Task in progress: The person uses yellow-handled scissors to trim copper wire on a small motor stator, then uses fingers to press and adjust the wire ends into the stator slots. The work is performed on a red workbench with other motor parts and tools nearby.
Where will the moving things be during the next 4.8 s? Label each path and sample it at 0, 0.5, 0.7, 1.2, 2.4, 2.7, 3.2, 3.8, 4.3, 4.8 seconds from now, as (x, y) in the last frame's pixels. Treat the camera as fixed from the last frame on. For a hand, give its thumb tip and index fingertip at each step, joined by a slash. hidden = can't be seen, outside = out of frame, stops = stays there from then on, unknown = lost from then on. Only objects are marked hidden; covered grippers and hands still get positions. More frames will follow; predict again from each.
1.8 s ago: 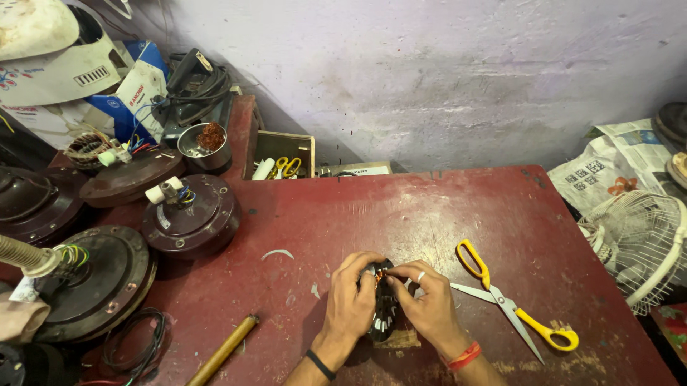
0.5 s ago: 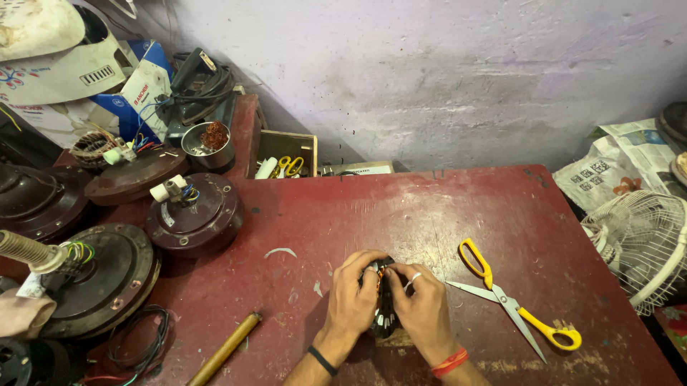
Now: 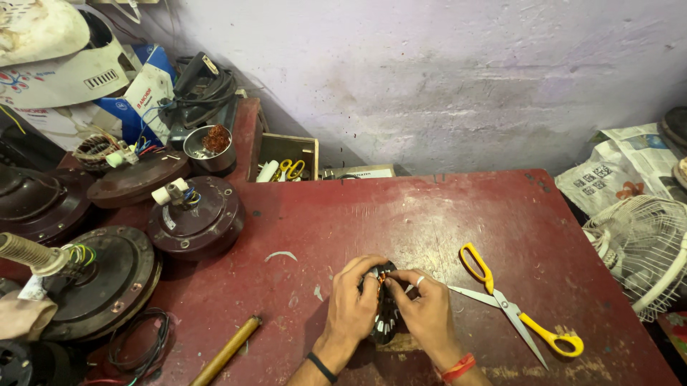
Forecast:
small black motor stator with copper windings: (384, 302) (386, 304) (386, 302) (385, 301) (387, 267) (392, 268) (394, 270) (393, 270) (394, 274) (397, 276)
left hand: (370, 274)/(381, 261) (371, 276)/(382, 264) (370, 276)/(381, 262) (370, 271)/(381, 260) (384, 253)/(385, 237) (389, 262)/(389, 238) (393, 264)/(390, 241) (395, 266)/(389, 242) (396, 272)/(394, 248) (400, 277)/(398, 253)
right hand: (390, 282)/(391, 274) (393, 283)/(388, 277) (395, 279)/(388, 283) (391, 276)/(388, 278) (396, 308)/(399, 314) (409, 300)/(406, 305) (392, 279)/(395, 277) (405, 286)/(406, 284) (421, 265)/(423, 263) (419, 257)/(422, 258)

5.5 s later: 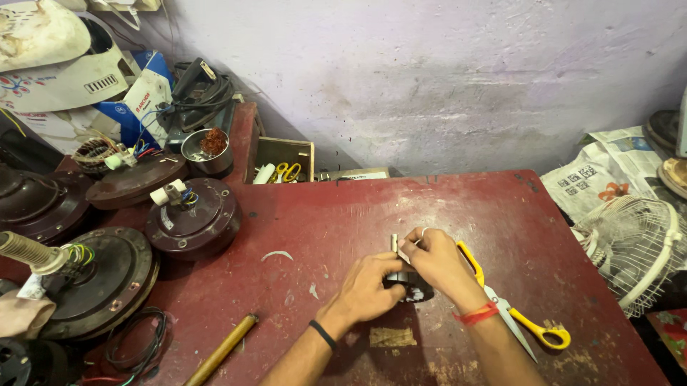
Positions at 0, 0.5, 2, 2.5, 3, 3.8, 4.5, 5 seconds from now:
small black motor stator with copper windings: (406, 285) (400, 279) (395, 276) (388, 273) (379, 269) (385, 266) (382, 264) (381, 275)
left hand: (397, 290)/(409, 274) (401, 286)/(408, 267) (391, 278)/(393, 259) (381, 265)/(382, 249) (370, 253)/(372, 244) (387, 256)/(389, 235) (379, 255)/(387, 237) (379, 265)/(378, 242)
right hand: (404, 244)/(407, 249) (406, 288)/(424, 263) (398, 280)/(398, 273) (393, 274)/(394, 269) (387, 317)/(392, 322) (390, 252)/(388, 244) (388, 253)/(387, 246) (386, 259)/(387, 246)

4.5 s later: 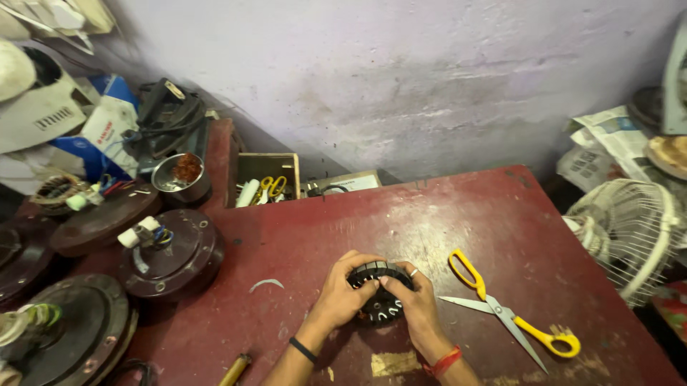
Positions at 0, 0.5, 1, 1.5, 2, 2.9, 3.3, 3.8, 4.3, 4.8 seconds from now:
small black motor stator with copper windings: (379, 293) (378, 306) (378, 304) (378, 307) (367, 309) (383, 308) stops
left hand: (375, 284)/(383, 264) (375, 296)/(373, 271) (392, 343)/(368, 339) (397, 385)/outside (373, 343)/(383, 362) (365, 282)/(376, 300) (369, 283)/(379, 302) (373, 299)/(382, 315) (368, 330)/(376, 314) (370, 351)/(383, 351)
right hand: (385, 279)/(385, 271) (384, 287)/(384, 272) (382, 294)/(385, 275) (382, 294)/(385, 273) (371, 317)/(370, 299) (386, 293)/(390, 278) (385, 294)/(386, 269) (385, 292)/(380, 276) (391, 297)/(383, 287) (390, 299)/(384, 288)

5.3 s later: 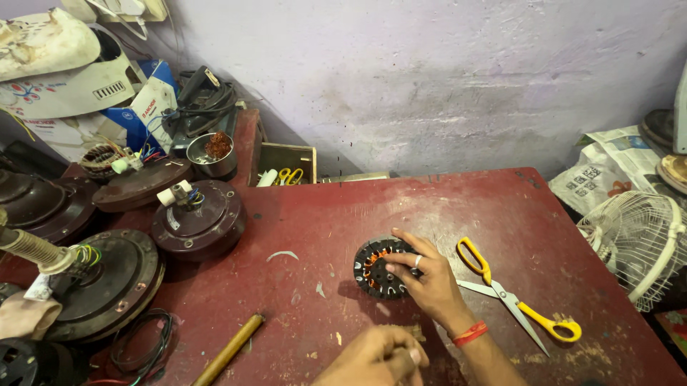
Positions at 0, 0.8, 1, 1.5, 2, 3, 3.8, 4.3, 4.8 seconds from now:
left hand: (418, 356)/(420, 367) (384, 241)/(391, 265) (379, 239)/(388, 264) (382, 242)/(385, 270) (394, 251)/(390, 282) (388, 313)/(376, 338) (376, 330)/(388, 332) (390, 304)/(382, 297) (393, 255)/(389, 238)
right hand: (388, 269)/(384, 255) (401, 254)/(403, 231) (395, 256)/(397, 227) (393, 255)/(391, 230) (399, 254)/(392, 245) (411, 253)/(405, 245) stops

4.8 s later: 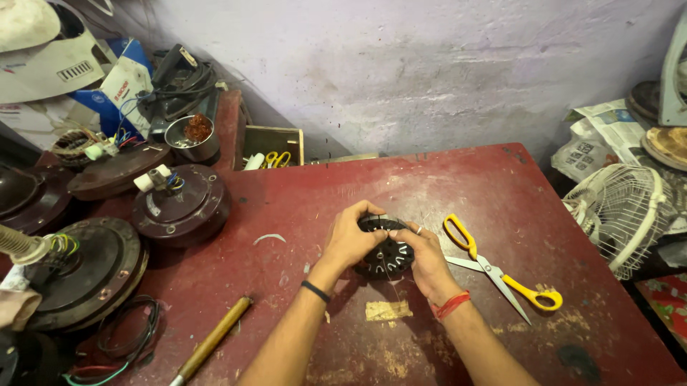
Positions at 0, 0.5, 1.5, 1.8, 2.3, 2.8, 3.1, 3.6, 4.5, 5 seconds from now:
left hand: (382, 233)/(379, 217) (382, 233)/(376, 219) (376, 233)/(372, 217) (376, 233)/(373, 217) (381, 236)/(376, 218) (386, 246)/(378, 225) (392, 256)/(392, 231) (384, 244)/(383, 219) (377, 250)/(380, 226) (370, 245)/(368, 227)
right hand: (397, 234)/(391, 227) (391, 238)/(396, 221) (368, 258)/(369, 250) (381, 257)/(368, 245) (380, 253)/(382, 251) (407, 221)/(410, 215) (402, 218)/(406, 213) (385, 237)/(395, 232) (383, 249)/(387, 242) (372, 259)/(375, 254)

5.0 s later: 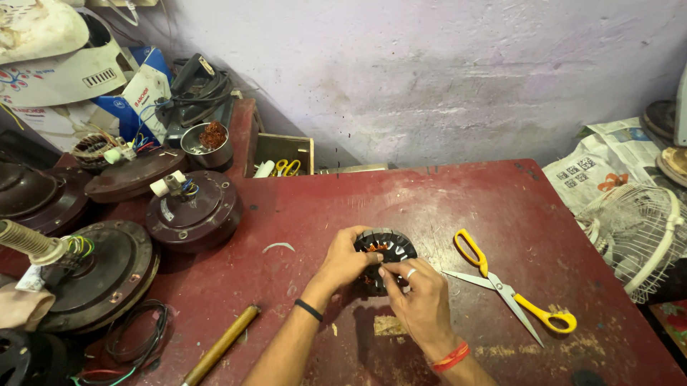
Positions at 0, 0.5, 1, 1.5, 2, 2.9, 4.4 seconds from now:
small black motor stator with copper windings: (384, 261) (385, 262) (386, 261) (386, 259) (388, 258) (398, 266) (397, 268)
left hand: (379, 257)/(378, 238) (381, 258)/(378, 240) (388, 250)/(378, 242) (388, 252)/(379, 242) (388, 248)/(384, 234) (404, 271)/(400, 250) (401, 274)/(399, 251)
right hand: (383, 272)/(386, 267) (378, 309)/(380, 308) (420, 304)/(408, 287) (425, 295)/(420, 282) (384, 280)/(380, 277) (422, 246)/(421, 247) (423, 276)/(420, 274)

